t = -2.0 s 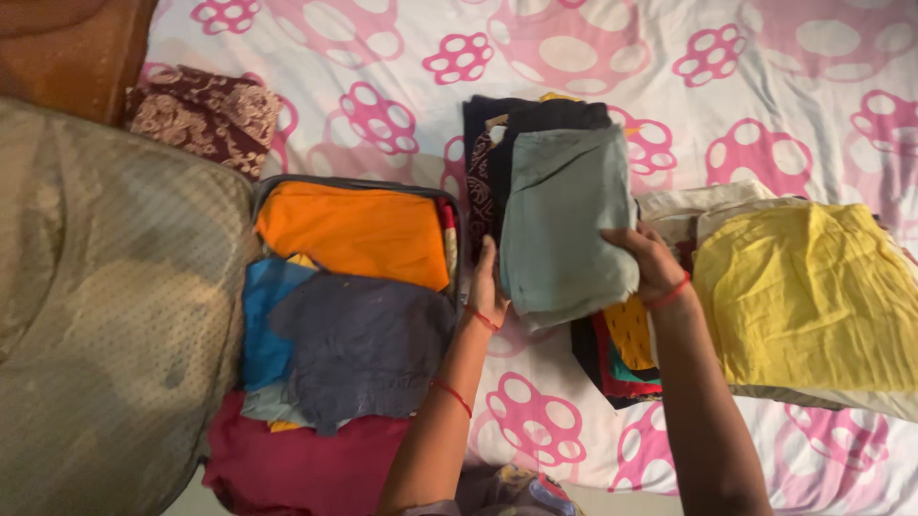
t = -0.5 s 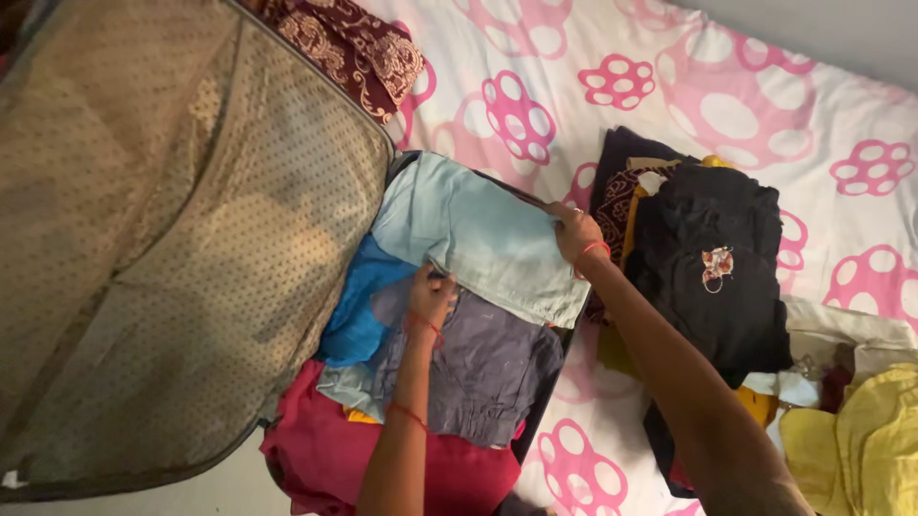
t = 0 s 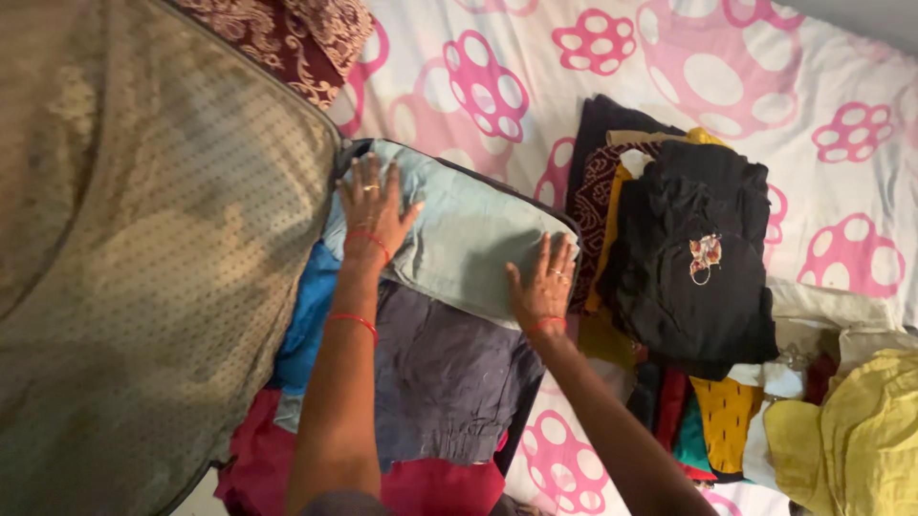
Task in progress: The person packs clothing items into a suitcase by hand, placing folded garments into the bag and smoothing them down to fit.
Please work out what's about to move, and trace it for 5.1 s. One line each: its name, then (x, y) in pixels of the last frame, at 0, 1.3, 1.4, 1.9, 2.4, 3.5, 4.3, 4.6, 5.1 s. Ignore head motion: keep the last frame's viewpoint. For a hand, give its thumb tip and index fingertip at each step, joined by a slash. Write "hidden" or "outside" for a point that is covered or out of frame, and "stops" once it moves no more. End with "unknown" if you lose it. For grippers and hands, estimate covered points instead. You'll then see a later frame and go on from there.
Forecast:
pale blue folded garment: (456, 236) (450, 224) (445, 227) (434, 233) stops
black garment with small embroidered motif: (696, 258) (696, 258) (696, 258) (687, 264) (700, 278) (610, 437) (329, 485) (326, 483) (338, 448)
left hand: (420, 206)/(394, 162) (446, 275)/(422, 232) (450, 287)/(429, 244) (531, 325)/(527, 293) (611, 363)/(604, 337) (406, 365)/(457, 340) (275, 504)/(287, 477) outside/(242, 515) (300, 455)/(280, 450)
right hand: (508, 267)/(549, 232) (505, 280)/(535, 243) (530, 284)/(551, 250) (650, 313)/(654, 296) (659, 336)/(659, 338) (670, 419)/(662, 383) (437, 482)/(433, 460) (456, 465)/(467, 436) outside

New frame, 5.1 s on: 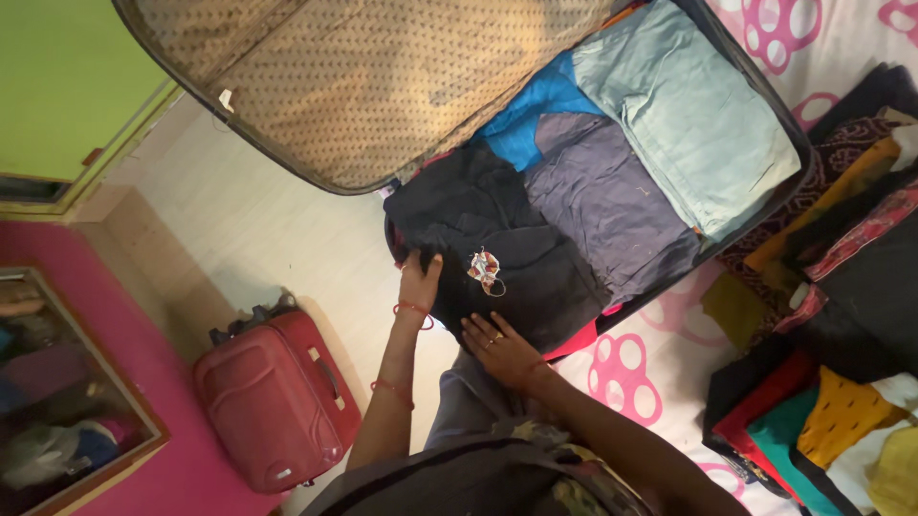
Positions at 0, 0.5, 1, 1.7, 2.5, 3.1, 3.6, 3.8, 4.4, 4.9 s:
black garment with small embroidered motif: (491, 254) (487, 251) (492, 250) (493, 256) (474, 246) stops
black garment with orange floral embroidery: (875, 280) (875, 280) (875, 280) (875, 280) (875, 280) (855, 257) (900, 246) outside (731, 167) (671, 119)
left hand: (438, 256)/(419, 248) (458, 239)/(408, 235) (451, 207)/(421, 178) (459, 193)/(431, 180) (576, 236)/(563, 186) (783, 283)/(778, 271) (876, 292)/(860, 268) outside/(904, 239) (749, 168)/(752, 159) (659, 149)/(676, 142)
right hand: (485, 357)/(468, 332) (495, 352)/(490, 337) (518, 358)/(491, 338) (519, 367)/(506, 322) (606, 307)/(632, 269) (884, 316)/outside outside outside (764, 323)/(785, 304) (757, 227)/(744, 202)

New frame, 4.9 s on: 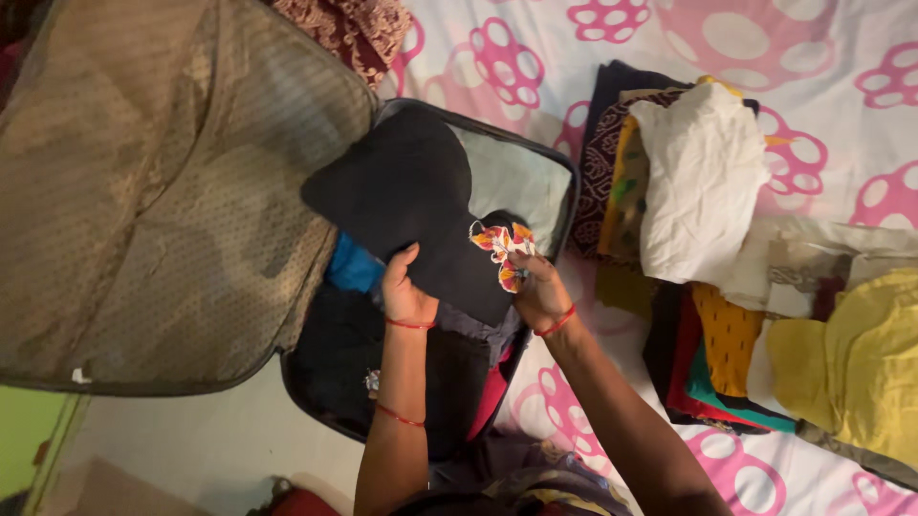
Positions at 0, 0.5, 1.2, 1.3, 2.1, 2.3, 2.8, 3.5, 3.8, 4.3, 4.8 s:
black garment with orange floral embroidery: (419, 212) (433, 275) (415, 283) (419, 282) (424, 281) (428, 286) (425, 275) stops
white folded garment: (700, 181) (700, 181) (700, 181) (700, 181) (700, 181) (700, 181) (700, 181) (693, 148) (661, 175) (571, 175) (470, 192)
left hand: (411, 249)/(424, 233) (409, 314)/(411, 308) (449, 348)/(386, 303) (456, 346)/(394, 299) (443, 292)/(394, 258) (440, 271)/(400, 234) (475, 254)/(445, 217) (642, 220)/(637, 214) (641, 194)/(638, 194) (524, 181)/(542, 170) (416, 207)/(435, 193)
right hand: (517, 261)/(501, 245) (500, 306)/(491, 302) (469, 318)/(488, 262) (456, 324)/(466, 264) (449, 367)/(455, 306) (450, 367)/(448, 317) (576, 273)/(588, 250) (702, 221)/(719, 179) (666, 255)/(677, 208) (602, 240)/(578, 208) (516, 239)/(485, 212)

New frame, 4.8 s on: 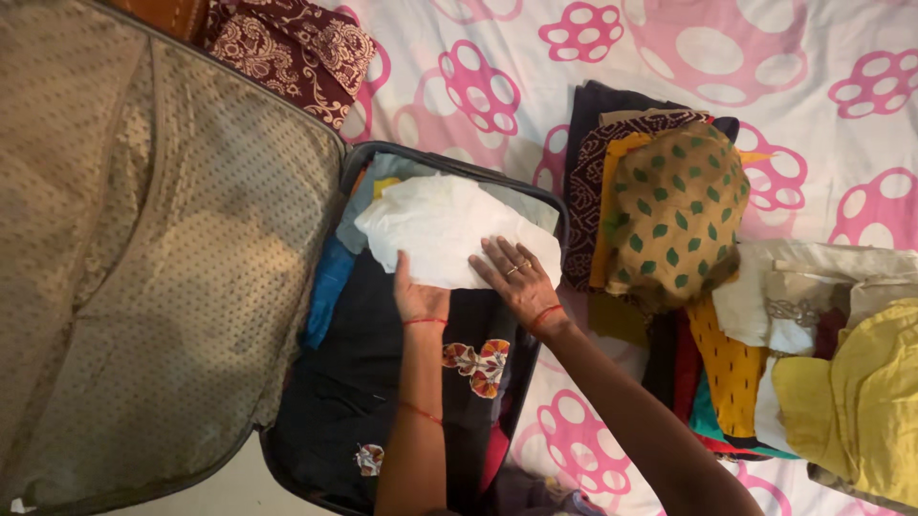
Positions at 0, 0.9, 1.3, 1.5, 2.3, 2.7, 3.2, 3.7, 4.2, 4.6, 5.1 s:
white folded garment: (456, 232) (454, 226) (454, 210) (458, 211) (453, 215) (451, 213) (447, 221) stops
tan garment with green leaf print: (677, 212) (677, 212) (677, 212) (677, 212) (677, 212) (677, 212) (677, 212) (681, 191) (677, 205) (658, 266) (604, 327)
left hand: (398, 253)/(418, 233) (415, 267)/(396, 244) (418, 237)/(402, 219) (413, 240)/(400, 221) (471, 217)/(461, 184) (459, 225)/(443, 184) (436, 222)/(401, 182) (609, 260)/(601, 229) (655, 257)/(644, 251) (618, 301)/(617, 289) (564, 371)/(565, 346)
right hand: (508, 280)/(473, 255) (520, 291)/(495, 266) (534, 269)/(491, 245) (530, 283)/(496, 251) (479, 254)/(483, 213) (478, 251)/(478, 210) (553, 238)/(570, 206) (676, 250)/(678, 217) (658, 303)/(659, 274) (681, 331)/(695, 306) (648, 375)/(641, 341)

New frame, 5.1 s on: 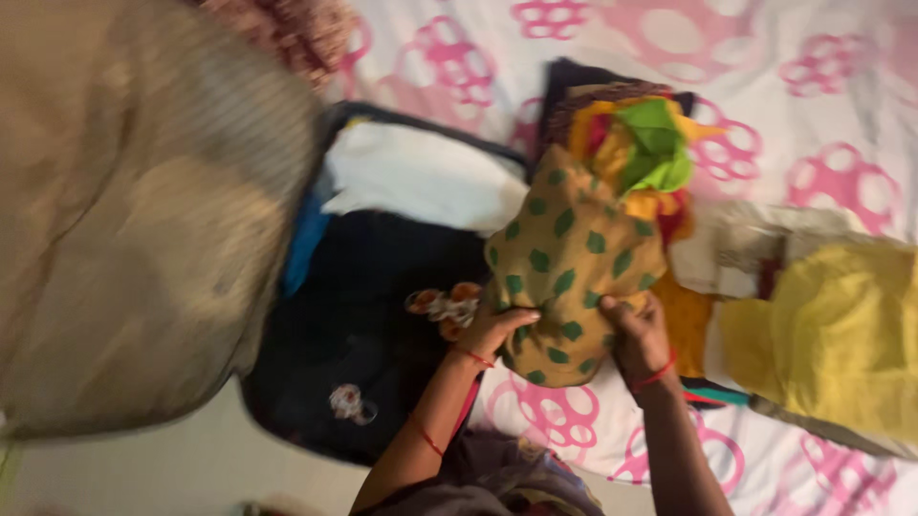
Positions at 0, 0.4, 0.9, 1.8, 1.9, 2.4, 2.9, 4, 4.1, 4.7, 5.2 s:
tan garment with green leaf print: (569, 269) (458, 328) (310, 417) (235, 440) (262, 425) (335, 356) (365, 300) (374, 300) (374, 298) (368, 300) (384, 289)
green, orange and red cloth: (643, 151) (643, 151) (643, 151) (625, 186) (613, 189) (603, 189) stops
left hand: (534, 316)/(536, 295) (475, 393)/(465, 365) (316, 463)/(293, 437) (224, 502)/(218, 459) (253, 474)/(248, 438) (374, 377)/(352, 354) (403, 339)/(394, 321) (342, 321)/(344, 309) (338, 323)/(337, 310) (394, 284)/(373, 250) (397, 281)/(373, 245)
right hand: (607, 303)/(602, 279) (523, 313)/(503, 294) (372, 397)/(360, 381) (685, 175)/(716, 153) (631, 192)/(654, 169) (376, 330)/(377, 266) (399, 283)/(395, 239) (354, 236)/(360, 231) (358, 226)/(361, 222) (397, 331)/(392, 281) (406, 319)/(400, 273)

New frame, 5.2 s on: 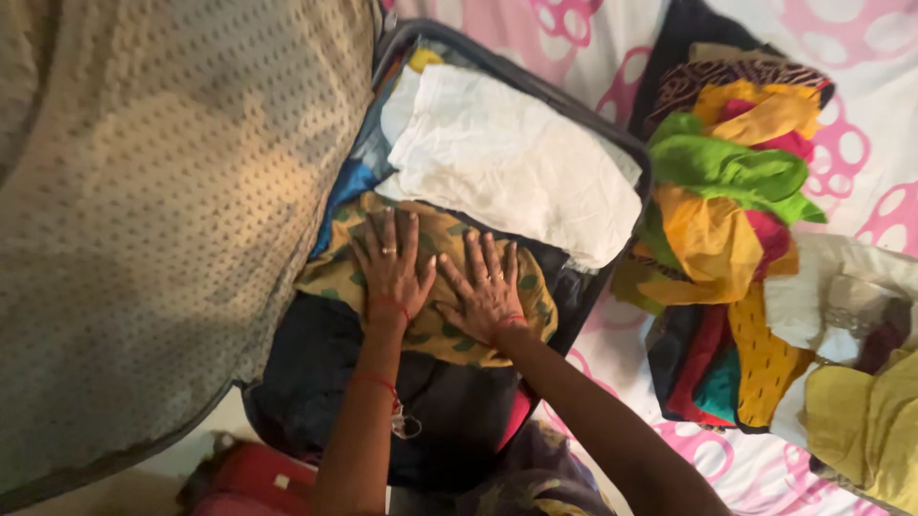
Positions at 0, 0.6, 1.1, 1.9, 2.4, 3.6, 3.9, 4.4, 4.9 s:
tan garment with green leaf print: (427, 280) (434, 288) (425, 302) (430, 287) (434, 283) (458, 286) stops
green, orange and red cloth: (724, 189) (724, 189) (724, 189) (724, 189) (724, 189) (720, 194) (756, 186) (751, 180) (743, 181)
left hand: (434, 260)/(413, 214) (426, 312)/(390, 273) (422, 385)/(367, 360) (442, 299)/(398, 253) (439, 266)/(392, 214) (530, 294)/(502, 240) (546, 292)/(524, 239) (560, 291)/(543, 240) (575, 301)/(559, 247)
right hand: (441, 308)/(442, 254) (442, 312)/(448, 254) (419, 363)/(391, 327) (437, 367)/(406, 322) (454, 354)/(460, 294) (701, 217)/(709, 186) (797, 215)/(806, 207) (653, 212)/(720, 196) (673, 219)/(710, 189)

